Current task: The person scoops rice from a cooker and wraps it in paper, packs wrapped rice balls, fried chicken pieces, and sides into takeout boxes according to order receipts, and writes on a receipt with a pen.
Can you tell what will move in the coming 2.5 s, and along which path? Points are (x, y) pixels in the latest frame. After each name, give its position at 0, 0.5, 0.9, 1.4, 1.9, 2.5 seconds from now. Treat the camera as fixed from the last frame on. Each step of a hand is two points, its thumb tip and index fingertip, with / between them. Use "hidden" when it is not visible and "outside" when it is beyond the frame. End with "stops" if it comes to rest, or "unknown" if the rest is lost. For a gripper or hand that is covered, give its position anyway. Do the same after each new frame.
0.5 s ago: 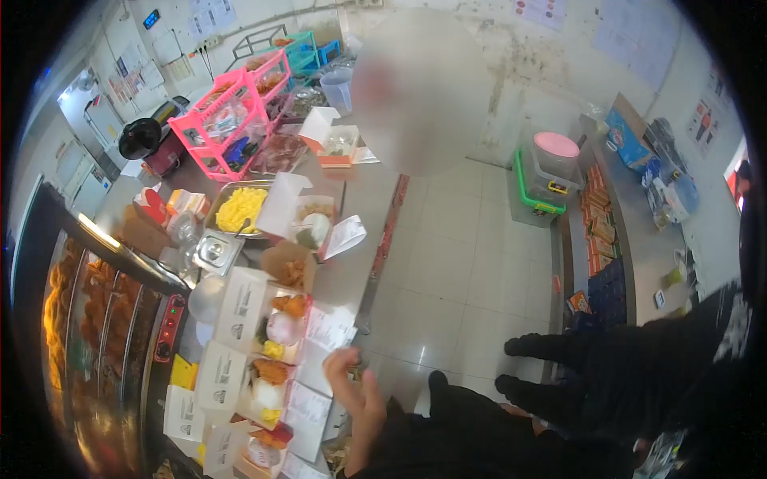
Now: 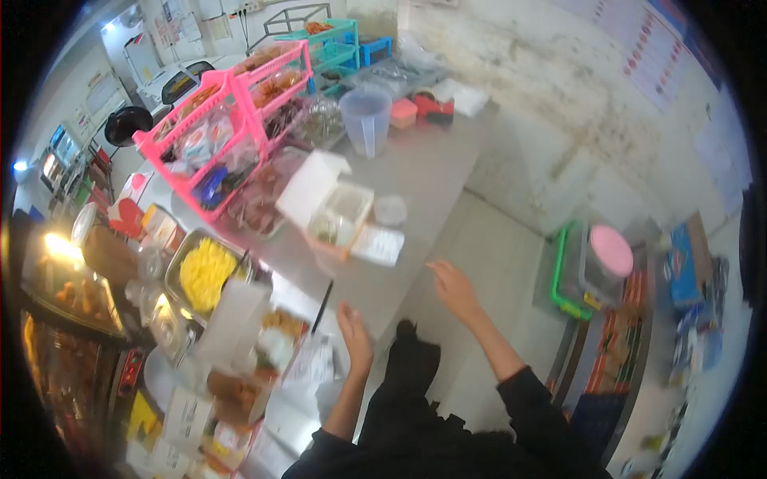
open takeout box with attached receipt: (332, 216) (347, 200) (413, 150) stops
small clear plastic cup: (389, 211) (421, 141) (435, 128) stops
black pen: (321, 307) (321, 307) (321, 307) (334, 284) (346, 262) (480, 150)
left hand: (344, 314)/(333, 304) (332, 224)/(322, 227) (404, 173)/(388, 177) (323, 296)/(310, 291) (351, 265)/(347, 262) (441, 186)/(432, 181)
right hand: (439, 281)/(430, 265) (427, 158)/(424, 142) (436, 131)/(429, 124) (476, 137)/(470, 128) (480, 182)/(469, 174) (476, 144)/(467, 151)

